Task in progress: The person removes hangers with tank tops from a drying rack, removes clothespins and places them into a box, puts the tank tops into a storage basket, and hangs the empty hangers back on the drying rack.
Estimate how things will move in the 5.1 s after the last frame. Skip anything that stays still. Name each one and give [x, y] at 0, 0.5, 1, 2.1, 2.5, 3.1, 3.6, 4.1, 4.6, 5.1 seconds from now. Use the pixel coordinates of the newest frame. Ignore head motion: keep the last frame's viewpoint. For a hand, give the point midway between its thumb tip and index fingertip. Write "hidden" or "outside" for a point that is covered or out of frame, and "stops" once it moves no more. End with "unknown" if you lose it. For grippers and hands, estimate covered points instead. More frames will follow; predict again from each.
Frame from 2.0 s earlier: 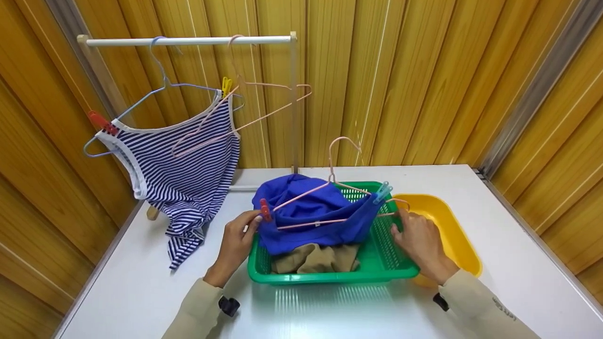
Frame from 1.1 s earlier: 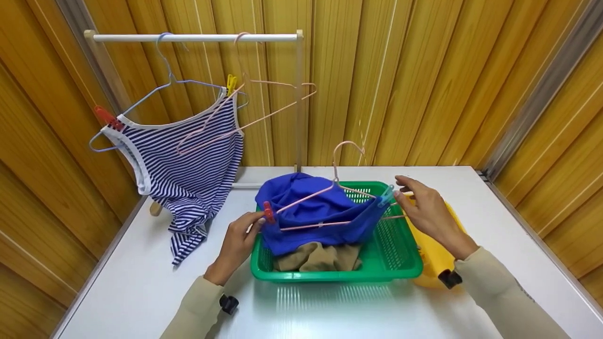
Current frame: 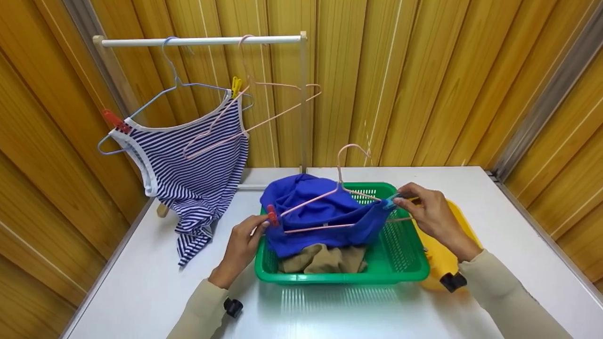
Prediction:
blue tank top: [318, 214] [319, 215] [320, 216] [319, 216] [318, 216] [316, 215] [320, 192] [320, 193] [321, 193] [330, 193]
light blue clothespin: [392, 202] [395, 204] [399, 204] [440, 238] [426, 245] stops
right hand: [402, 200] [406, 202] [414, 200] [438, 236] [440, 227] [367, 221] [287, 221] [273, 225] [276, 222] [277, 209]

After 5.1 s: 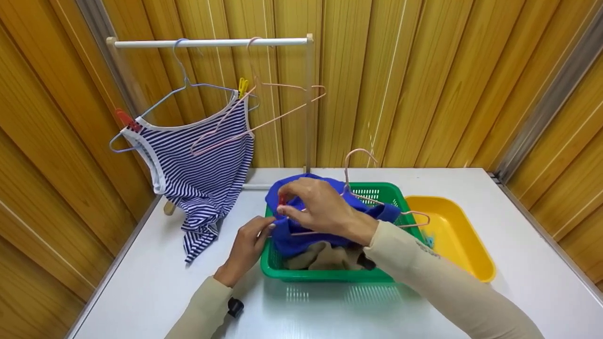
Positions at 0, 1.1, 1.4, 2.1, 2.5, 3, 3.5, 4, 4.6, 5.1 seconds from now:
blue tank top: [334, 192] [322, 213] stops
red clothespin: [282, 201] [431, 201] [440, 223] [434, 255] stops
right hand: [284, 206] [431, 207] [440, 230] [431, 209] [403, 210] [390, 214] [395, 213] [411, 214] [439, 219] [434, 230]

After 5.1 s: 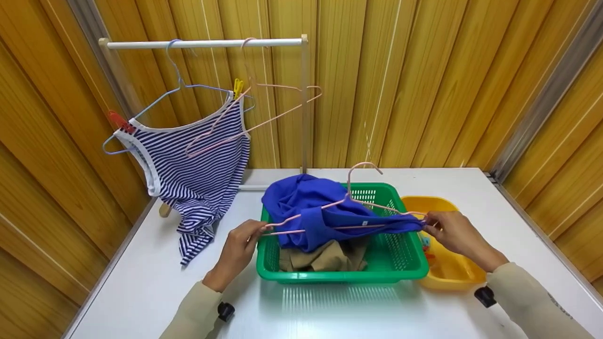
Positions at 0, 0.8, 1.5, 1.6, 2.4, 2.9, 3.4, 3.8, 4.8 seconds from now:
left hand: [272, 231] [274, 231] [289, 213] [300, 212] [318, 219] [310, 216] [283, 218] [270, 221] [258, 242]
right hand: [430, 231] [421, 222] [421, 223] [420, 222] [420, 225] [422, 225] stops

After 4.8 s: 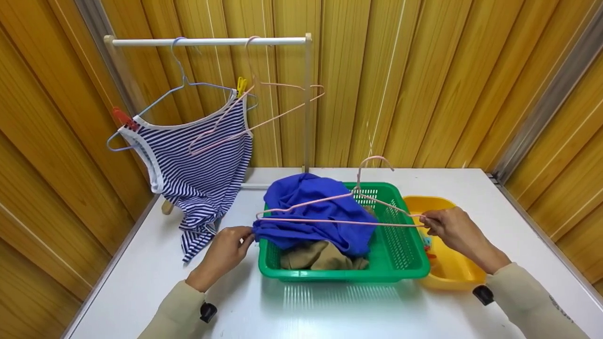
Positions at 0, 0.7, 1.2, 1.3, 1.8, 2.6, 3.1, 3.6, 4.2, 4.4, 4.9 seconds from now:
pink wire hanger: [354, 202] [347, 201] [346, 201] [344, 199] [335, 198] [306, 175] [285, 156] [265, 149] [247, 148] [241, 149] [229, 152]
left hand: [259, 240] [269, 209] [283, 219] [281, 218] [270, 214] [247, 203] [237, 198] [220, 195] [200, 196] [195, 198] [184, 202]
right hand: [427, 225] [420, 224] [418, 224] [418, 222] [415, 224] [412, 231] stops

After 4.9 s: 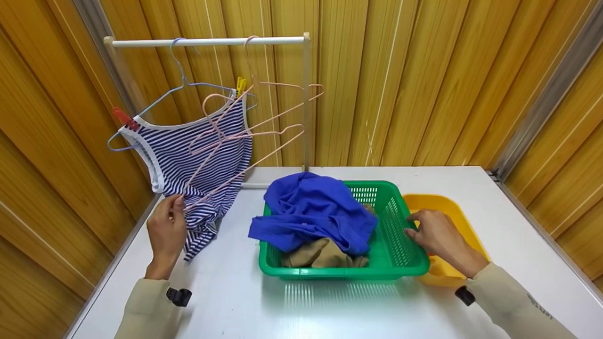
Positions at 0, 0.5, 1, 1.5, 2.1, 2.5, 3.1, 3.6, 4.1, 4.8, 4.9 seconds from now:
pink wire hanger: [229, 152] [229, 143] [239, 125] [254, 106] [264, 87] [273, 85] [276, 95] [278, 99] stops
left hand: [185, 201] [188, 195] [201, 179] [214, 161] [230, 136] [236, 131] [238, 135] [240, 138] [243, 143] [224, 166] [222, 169]

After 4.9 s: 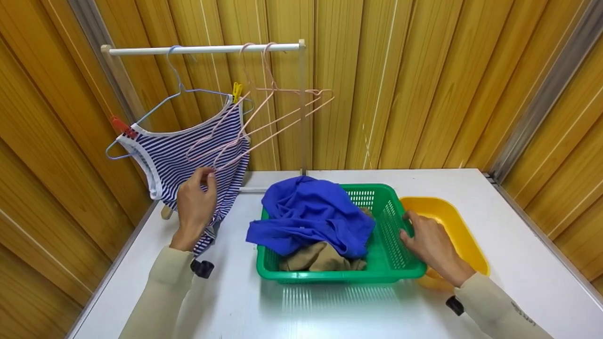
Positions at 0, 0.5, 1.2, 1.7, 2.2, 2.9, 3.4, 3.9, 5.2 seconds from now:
striped tank top pinned to blue hanger: [191, 163] [191, 163] [191, 163] [191, 163] [209, 167] [215, 166] [225, 166] [228, 166] [231, 163]
left hand: [219, 176] [191, 176] [156, 160] [136, 146] [142, 148] [168, 150] [179, 149] [178, 147] [172, 147]

